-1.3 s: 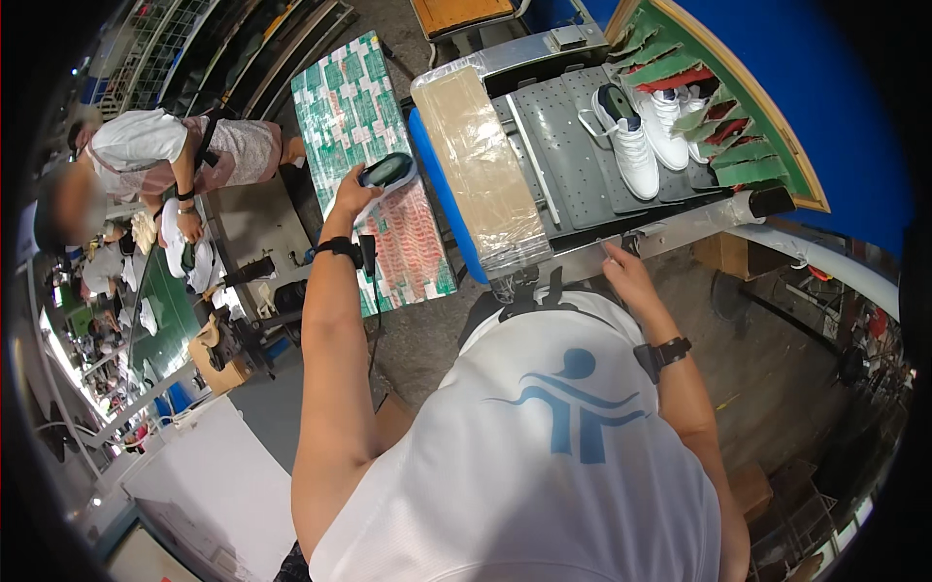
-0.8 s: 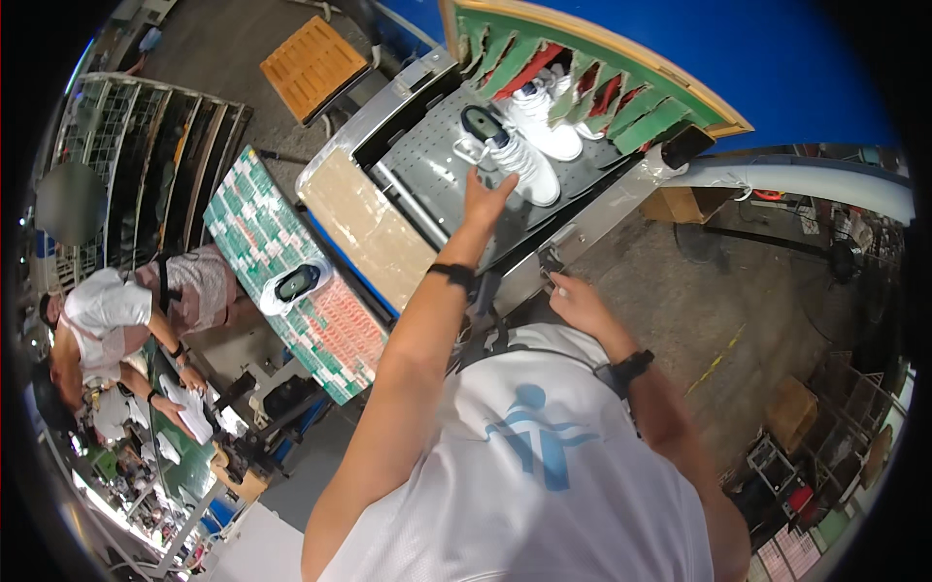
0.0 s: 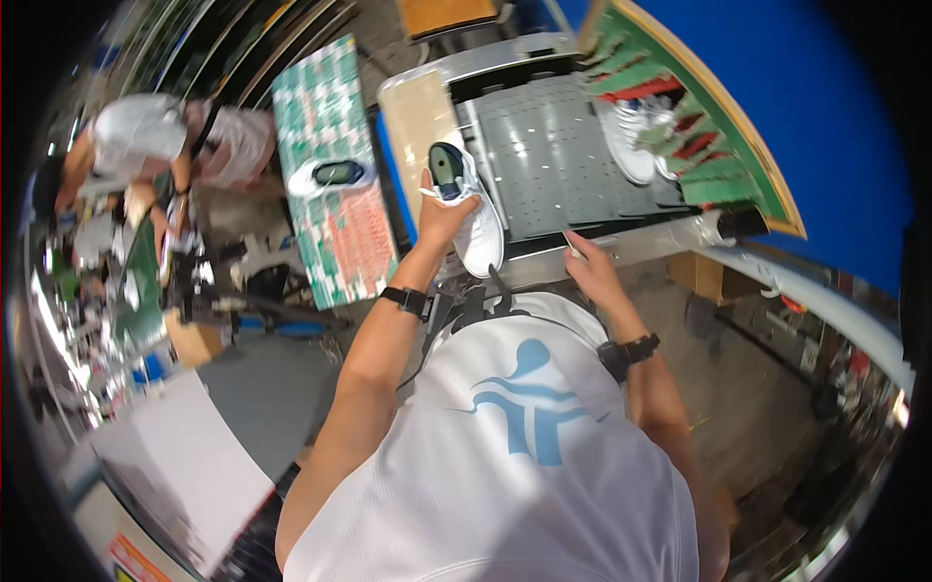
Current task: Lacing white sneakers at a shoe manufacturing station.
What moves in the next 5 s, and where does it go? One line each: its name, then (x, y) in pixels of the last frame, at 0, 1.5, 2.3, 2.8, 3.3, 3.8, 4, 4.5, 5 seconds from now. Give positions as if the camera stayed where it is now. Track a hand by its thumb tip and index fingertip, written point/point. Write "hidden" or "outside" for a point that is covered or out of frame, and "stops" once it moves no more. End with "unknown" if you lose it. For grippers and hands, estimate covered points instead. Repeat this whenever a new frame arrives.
white sneaker with green last: (467, 208) (444, 213) (456, 216) stops
thin metal lacing tool: (569, 242) (444, 223) (463, 207) (475, 220) (462, 217) (490, 269) (506, 281) (468, 217) (473, 262)
left hand: (480, 199)/(444, 168) (444, 200)/(432, 162) (452, 201)/(431, 158) (449, 194)/(424, 159) stops
right hand: (568, 257)/(568, 235) (460, 256)/(447, 222) (476, 235)/(464, 201) (480, 249)/(471, 211) (472, 253)/(472, 223) (497, 296)/(493, 254) (512, 302)/(509, 262) (475, 242)/(467, 207) (482, 289)/(474, 248)

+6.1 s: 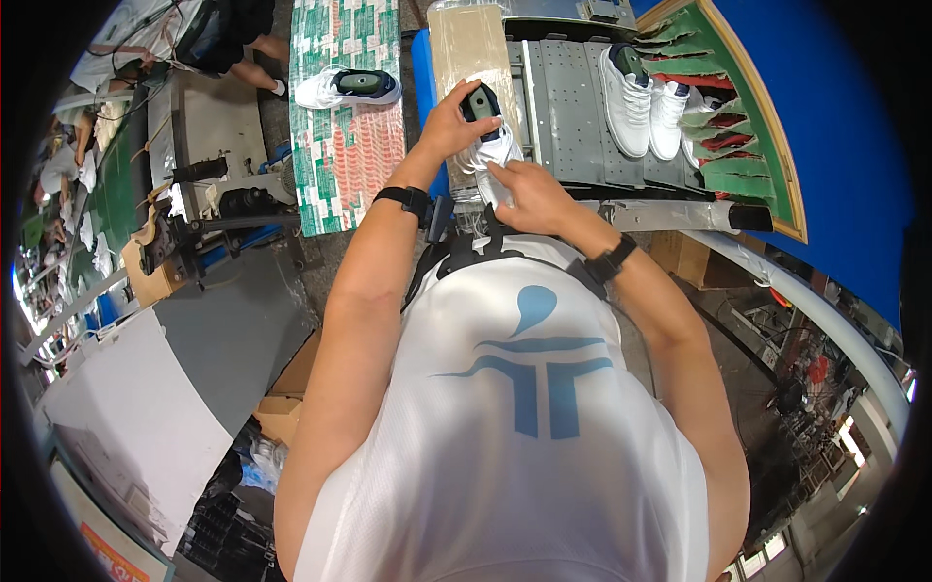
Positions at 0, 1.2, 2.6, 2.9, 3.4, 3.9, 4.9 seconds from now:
white sneaker with green last: (492, 148) (491, 152) (493, 154) (493, 152) (462, 156) (357, 133) (346, 130)
thin metal lacing tool: (494, 175) (519, 167) (513, 163) (516, 163) (551, 174) (553, 200) (624, 268)
left hand: (501, 123)/(481, 83) (494, 126)/(475, 83) (490, 140)/(495, 112) (502, 113)/(459, 86) (432, 133)/(438, 124) (382, 138)/(374, 109) (610, 94)/(599, 83)
right hand: (506, 206)/(495, 167) (523, 197)/(518, 160) (520, 192)/(513, 155) (523, 198)/(519, 159) (546, 195)/(555, 166) (553, 217)/(558, 197) (621, 278)/(626, 263)

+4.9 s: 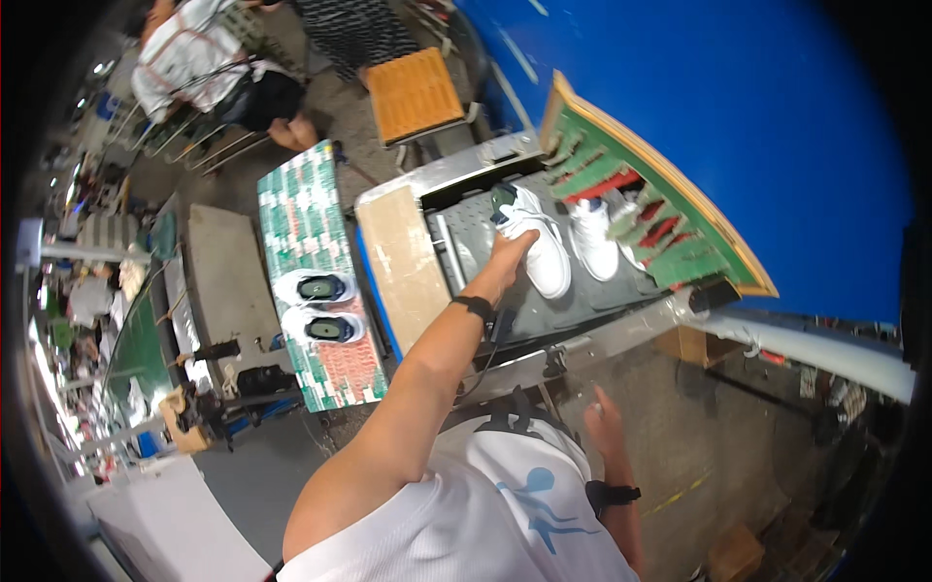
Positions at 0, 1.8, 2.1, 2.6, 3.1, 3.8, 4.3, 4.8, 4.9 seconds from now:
white sneaker with green last: (533, 242) (425, 327) (421, 334) stops
thin metal lacing tool: (593, 396) (425, 340) (427, 344) (426, 395) (435, 327) (439, 347) (448, 339) (443, 339) (441, 333)
left hand: (533, 233)/(525, 222) (402, 295)/(378, 274) (426, 308)/(410, 274) stops
right hand: (589, 408)/(596, 389) (443, 370)/(426, 332) (435, 368)/(425, 333) (441, 410)/(426, 390) (446, 356)/(433, 314) (444, 374)/(442, 340) (454, 369)/(452, 331) (454, 367)/(445, 331) (455, 359)/(446, 323)

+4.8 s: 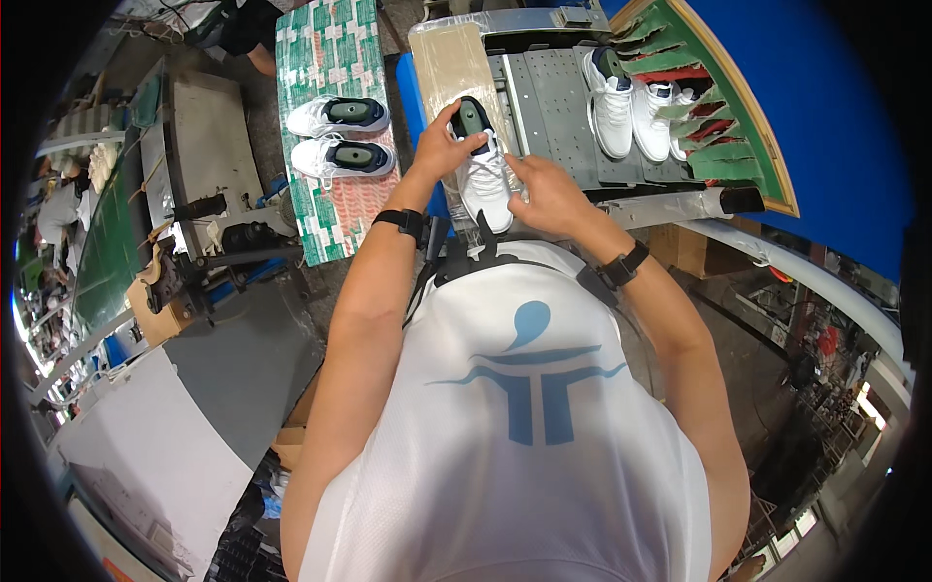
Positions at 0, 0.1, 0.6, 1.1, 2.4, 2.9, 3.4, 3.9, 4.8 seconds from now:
thin metal lacing tool: (510, 167) (507, 161) (510, 157) (514, 161) (477, 181) (486, 180) (493, 190) (519, 206) (524, 194)
left hand: (487, 139)/(460, 106) (486, 139)/(459, 106) (489, 138)/(461, 104) (485, 140)/(462, 108) (477, 151)/(468, 148) (479, 148)/(468, 146) (478, 149)/(467, 147) (473, 149)/(464, 147) (470, 149)/(462, 147)
right hand: (518, 198)/(511, 160) (519, 191)/(512, 153) (514, 180)/(513, 148) (520, 197)/(533, 186) (485, 209)/(479, 184) (503, 211)/(490, 176) (512, 217)/(493, 183) (529, 230)/(512, 193) (535, 223)/(516, 183)

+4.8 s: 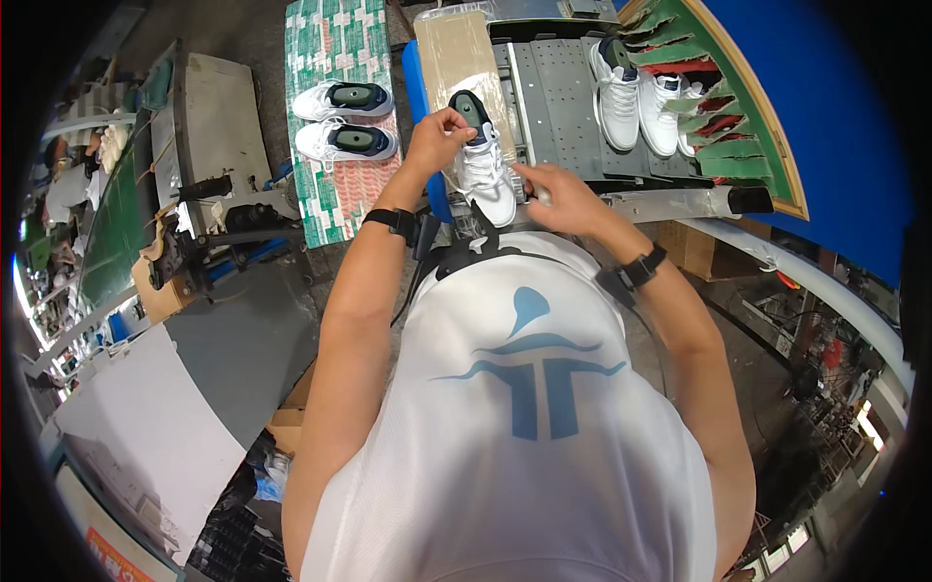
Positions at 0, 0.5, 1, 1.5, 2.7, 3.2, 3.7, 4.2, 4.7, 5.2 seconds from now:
white sneaker with green last: (481, 159) (481, 159) (482, 159) (482, 161) (434, 171) (383, 24) (343, 139) stops
white sneaker with green last: (616, 95) (616, 95) (616, 95) (616, 95) (616, 95) (616, 95) (616, 95) (600, 95) (484, 148) (486, 142)
thin metal lacing tool: (523, 179) (511, 182) (512, 176) (515, 177) (557, 186) (569, 205) (581, 208) (614, 246) (549, 170) (529, 95)
left hand: (472, 133)/(464, 131) (472, 133)/(462, 131) (474, 134)/(465, 131) (477, 133)/(466, 131) (417, 151)/(421, 148) (376, 42)/(365, 7) (478, 68)/(473, 44) (602, 88)/(592, 81) (463, 154)/(445, 154) (415, 107)/(423, 117)
right hand: (532, 208)/(516, 167) (522, 216)/(510, 175) (524, 207)/(512, 168) (526, 210)/(516, 169) (558, 196)/(557, 178) (565, 221)/(570, 202) (577, 223)/(582, 207) (610, 256)/(619, 239) (552, 190)/(546, 161) (523, 108)/(532, 87)

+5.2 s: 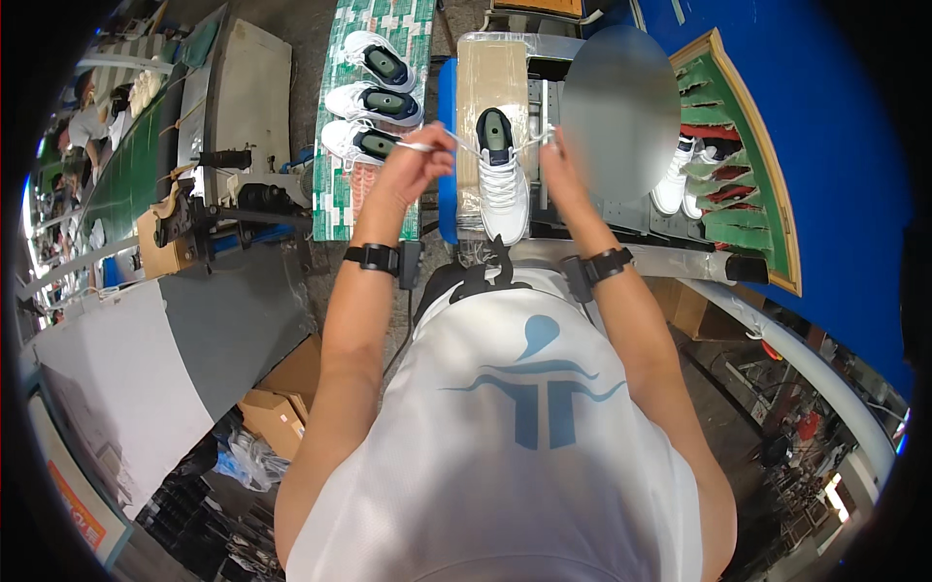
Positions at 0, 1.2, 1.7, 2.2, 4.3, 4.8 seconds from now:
thin metal lacing tool: (550, 135) (493, 174) (480, 188) (484, 185) (527, 181) (532, 223)
left hand: (440, 129)/(446, 140) (499, 154)/(488, 113) (490, 153)/(482, 114) (497, 153)/(485, 114) stops
right hand: (542, 148)/(555, 128) (499, 202)/(495, 163) (484, 218)/(481, 188) (489, 213)/(485, 180) (521, 207)/(519, 172) (538, 251)/(535, 209)

